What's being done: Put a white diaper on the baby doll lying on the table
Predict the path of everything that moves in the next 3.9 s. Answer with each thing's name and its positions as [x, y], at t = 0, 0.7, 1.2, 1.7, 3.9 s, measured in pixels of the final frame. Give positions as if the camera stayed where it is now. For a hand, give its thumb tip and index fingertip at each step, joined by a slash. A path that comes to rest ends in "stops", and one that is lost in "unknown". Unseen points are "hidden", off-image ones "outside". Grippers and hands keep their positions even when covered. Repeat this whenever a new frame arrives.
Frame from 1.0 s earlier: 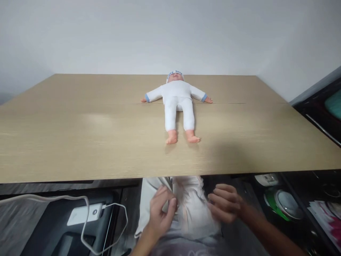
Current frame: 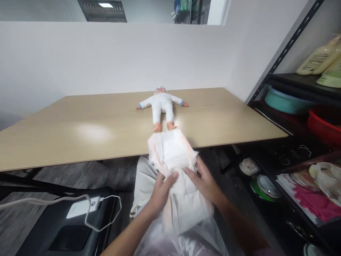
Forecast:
white diaper: [180, 178] [168, 161] [166, 153] [165, 146] [161, 117]
left hand: [176, 171]/[176, 167] [166, 155]/[170, 156] [152, 149]/[154, 151] [156, 128]/[170, 120] [153, 119]/[154, 113]
right hand: [184, 170]/[183, 160] [167, 148]/[166, 140] [160, 150]/[160, 138] [160, 151]/[160, 138] unknown

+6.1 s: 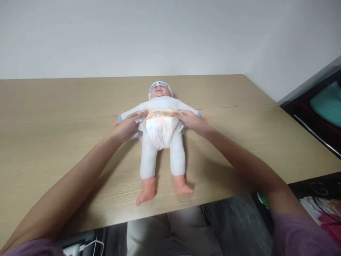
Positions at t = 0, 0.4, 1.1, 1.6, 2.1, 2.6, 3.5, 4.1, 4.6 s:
white diaper: [161, 129] [162, 128] [163, 131] [162, 132] [162, 133] [158, 136] [161, 136] [155, 140] [162, 134]
left hand: [150, 111]/[152, 117] [148, 104]/[149, 103] [187, 130]/[179, 119] [183, 133]/[180, 113] [148, 123]/[149, 118] [138, 135]/[132, 137] [147, 112]/[149, 116] [149, 134]/[150, 131] [163, 151]/[152, 154]

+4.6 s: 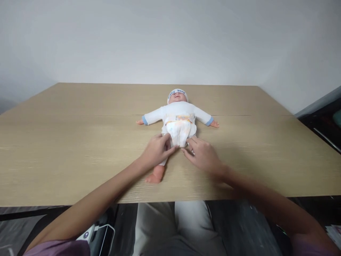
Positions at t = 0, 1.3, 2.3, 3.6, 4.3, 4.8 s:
baby doll in white outfit: [178, 122] [178, 122] [178, 122] [179, 126] outside outside
white diaper: [179, 132] [180, 132] [179, 132] [180, 135] outside outside
left hand: [179, 146]/[169, 148] [175, 142]/[167, 137] [167, 139]/[168, 138] [160, 120]/[155, 115] outside outside
right hand: [185, 148]/[187, 149] [187, 144]/[192, 142] [198, 144]/[193, 141] [197, 119]/[197, 114] [227, 241]/[214, 221] [206, 239]/[199, 226]

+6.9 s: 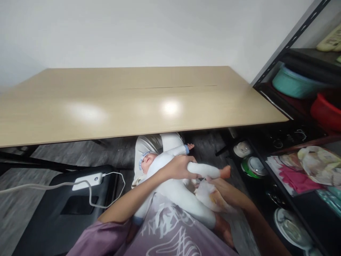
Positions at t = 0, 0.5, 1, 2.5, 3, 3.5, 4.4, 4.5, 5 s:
baby doll in white outfit: [172, 178] [166, 181] [165, 183] [169, 185] [168, 186] [169, 187] [159, 195] [163, 185] [167, 136]
white diaper: hidden hidden [184, 157] hidden [168, 142] stops
left hand: [200, 177]/[197, 166] [192, 175]/[188, 162] [185, 199]/[187, 178] [193, 204]/[191, 183] stops

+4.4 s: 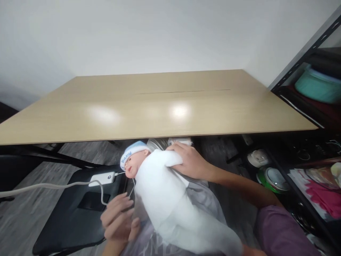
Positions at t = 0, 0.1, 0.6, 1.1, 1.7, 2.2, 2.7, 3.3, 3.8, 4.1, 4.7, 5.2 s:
baby doll in white outfit: [169, 201] [174, 191] [178, 141] [180, 130] [176, 119] [173, 99] [172, 91] [171, 87] stops
white diaper: [180, 143] [180, 143] [180, 143] [180, 143] [180, 143] [180, 143] [180, 143] [180, 143] [180, 143] [180, 147] [182, 154] [181, 153]
right hand: [171, 162]/[167, 154] [177, 156]/[174, 144] [196, 121]/[199, 119] [198, 116]/[200, 114] [194, 109]/[197, 107] [188, 94]/[192, 89] [191, 89]/[192, 84] [193, 91]/[195, 83] [194, 162]/[195, 160] [192, 154]/[193, 158] [183, 160]/[181, 161] [187, 163]/[187, 151]

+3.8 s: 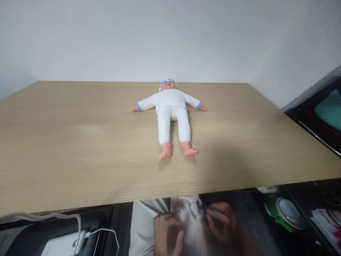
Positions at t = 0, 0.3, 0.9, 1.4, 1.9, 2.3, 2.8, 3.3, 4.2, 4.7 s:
baby doll in white outfit: [172, 107] [172, 107] [172, 107] [172, 107] [172, 107] [172, 107] [172, 107] [172, 107] [173, 96] [175, 93]
white diaper: [189, 222] [192, 225] [195, 238] outside [186, 223] [185, 228] [179, 188] [176, 188] [178, 166] [176, 157]
left hand: [183, 234]/[181, 226] [191, 218]/[182, 215] [198, 240]/[196, 227] outside/[200, 251] [187, 235]/[184, 210] [185, 234]/[181, 208] [150, 187]/[152, 175] [171, 154]/[193, 146] [190, 107]/[189, 94] [183, 98]/[182, 88]
right hand: [209, 229]/[209, 226] [204, 213]/[203, 212] [197, 246]/[191, 230] outside/[206, 241] [201, 225]/[199, 203] [181, 209]/[177, 185] [167, 197]/[168, 172] [168, 194]/[165, 170] [163, 143]/[162, 131] unknown

